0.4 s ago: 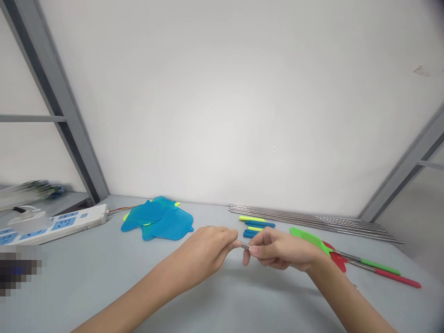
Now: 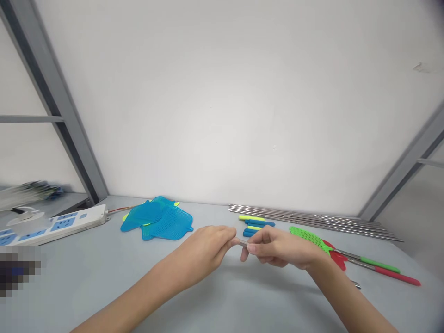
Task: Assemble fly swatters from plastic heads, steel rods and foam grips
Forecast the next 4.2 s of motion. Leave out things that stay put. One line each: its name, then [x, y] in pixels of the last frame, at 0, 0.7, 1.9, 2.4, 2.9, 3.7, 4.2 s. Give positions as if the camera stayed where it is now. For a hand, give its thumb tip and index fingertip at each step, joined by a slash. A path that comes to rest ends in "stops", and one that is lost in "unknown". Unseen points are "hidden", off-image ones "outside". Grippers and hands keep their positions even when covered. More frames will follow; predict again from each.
telescopic steel rod: [291, 261] [293, 262] [288, 263] [270, 258] [250, 240] [241, 234] [235, 232]
left hand: [237, 239]/[223, 254] [236, 239]/[226, 259] [233, 241]/[223, 258] [229, 231]/[219, 249] [206, 213]/[202, 226] [197, 212]/[198, 219] [187, 216]/[190, 205]
right hand: [251, 249]/[246, 263] [250, 249]/[245, 264] [248, 251]/[241, 264] [249, 254]/[240, 258] [251, 246]/[244, 255] [252, 241]/[248, 253] [253, 244]/[253, 258]

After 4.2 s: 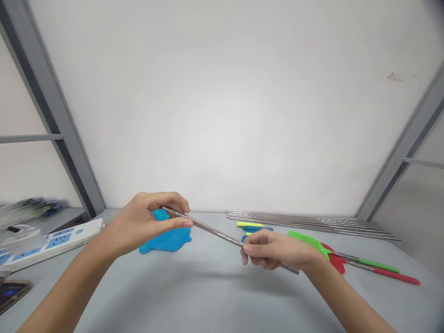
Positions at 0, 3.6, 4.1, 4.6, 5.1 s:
telescopic steel rod: [231, 240] [206, 267] [210, 271] [210, 277] [214, 281]
left hand: [184, 226]/[187, 215] [195, 197]/[198, 216] [201, 204]/[202, 221] [203, 214]/[206, 234] [210, 223]/[210, 240]

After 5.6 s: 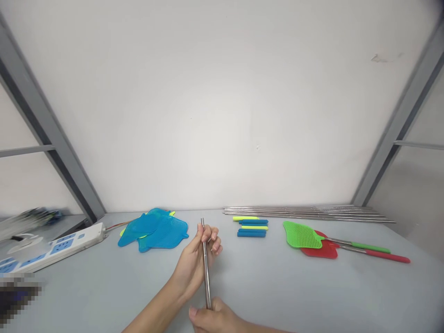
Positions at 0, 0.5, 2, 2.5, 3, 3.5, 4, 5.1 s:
telescopic steel rod: [207, 276] [209, 278] [209, 285] [205, 283] [199, 287] [199, 290] [198, 291] [200, 269]
left hand: [206, 226]/[206, 241] [208, 234]/[210, 251] [209, 242]/[210, 260] [200, 236]/[204, 238] [194, 236]/[196, 244] [194, 238]/[195, 248] [192, 237]/[191, 253] [185, 232]/[191, 236]
right hand: [193, 310]/[212, 331] [194, 316]/[212, 325] [195, 329]/[218, 327] [192, 321]/[212, 328] [188, 328]/outside outside outside [208, 278]/[204, 286]

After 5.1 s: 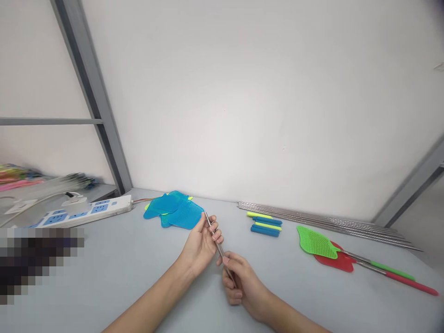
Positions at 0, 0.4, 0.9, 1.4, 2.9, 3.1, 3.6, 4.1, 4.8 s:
telescopic steel rod: [220, 250] [224, 242] [230, 241] [231, 233] [233, 230] [235, 230] [232, 225] [237, 228] [240, 223]
blue plastic swatter head: [186, 216] [186, 216] [186, 216] [186, 216] [186, 216] [186, 216] [186, 216] [189, 213] [199, 209]
left hand: [208, 214]/[214, 219] [210, 216]/[219, 214] [212, 220]/[219, 218] [210, 220]/[216, 220] [218, 227]/[222, 226] [219, 226]/[223, 226] [205, 214]/[204, 213] [193, 218]/[176, 207] [192, 209]/[188, 206]
right hand: [226, 260]/[221, 266] [233, 247]/[225, 254] [240, 240]/[236, 245] [249, 233]/[243, 236] [254, 228]/[245, 227] [255, 228]/[246, 226] [257, 227]/[248, 224] [255, 228]/[247, 226] [259, 226]/[251, 223]

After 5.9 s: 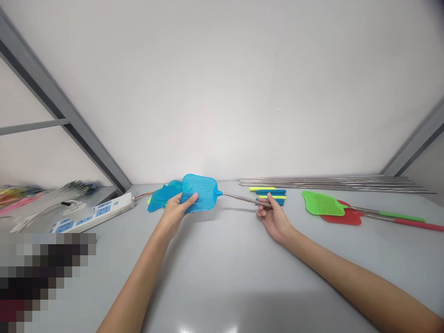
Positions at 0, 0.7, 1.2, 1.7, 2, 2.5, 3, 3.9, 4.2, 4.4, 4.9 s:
telescopic steel rod: [247, 200] [252, 206] [263, 208] [267, 210] [269, 210] [272, 212] [273, 212] [273, 209] [267, 207] [264, 207] [261, 203]
blue plastic swatter head: [201, 192] [203, 208] [212, 213] [217, 217] [221, 220] [224, 221] [226, 222] [226, 218] [214, 210] [209, 212] [207, 200]
left hand: [198, 195]/[200, 193] [206, 207]/[208, 199] [217, 210]/[219, 203] [222, 213]/[224, 209] [227, 216]/[228, 210] [229, 218]/[229, 210] [233, 221]/[232, 214] [233, 222]/[232, 221] [214, 206]/[217, 209] [204, 200]/[209, 200] [214, 213]/[220, 204]
right hand: [270, 194]/[262, 199] [274, 195]/[269, 204] [277, 199]/[276, 206] [282, 200]/[281, 209] [283, 200]/[281, 209] [284, 200]/[283, 210] [283, 200]/[283, 211] [281, 198]/[280, 210] [276, 197]/[276, 210] [273, 197]/[273, 209] [271, 197]/[268, 208]

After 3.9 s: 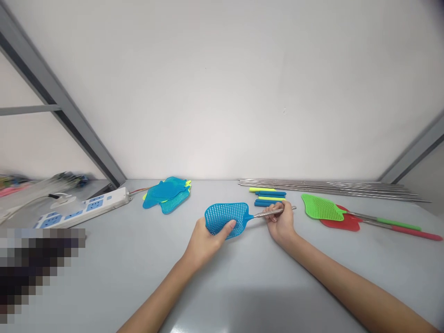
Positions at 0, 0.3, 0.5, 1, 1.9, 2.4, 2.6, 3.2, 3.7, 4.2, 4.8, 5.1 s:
telescopic steel rod: [273, 212] [267, 209] [265, 209] [261, 205] [235, 216] [220, 212] [219, 212] [210, 208] [209, 209] [213, 212] [224, 218] [224, 216]
blue plastic swatter head: [227, 220] [216, 211] [211, 212] [207, 199] [170, 234] [151, 223] [149, 220] [139, 211] [139, 208] [147, 205] [170, 212] [167, 207]
blue foam grip: [266, 203] [266, 203] [266, 203] [266, 203] [266, 203] [263, 207] [261, 208] [256, 216] [255, 220] [256, 220] [250, 223] [251, 222]
left hand: [234, 224]/[233, 222] [215, 207]/[217, 209] [204, 200]/[208, 200] [214, 213]/[219, 204] [230, 216]/[240, 211] [216, 209]/[224, 207] [214, 208]/[223, 207] [204, 204]/[214, 206] [203, 204]/[212, 205] [208, 205]/[216, 208] [230, 216]/[237, 217] [228, 215]/[236, 217]
right hand: [282, 201]/[281, 213] [277, 199]/[277, 213] [274, 200]/[274, 212] [272, 199]/[268, 210] [263, 202]/[251, 208] [262, 201]/[256, 203] [259, 206]/[252, 207] [249, 221]/[239, 216] [247, 220]/[241, 217] [246, 219]/[241, 213] [243, 225]/[235, 218] [241, 225]/[234, 216]

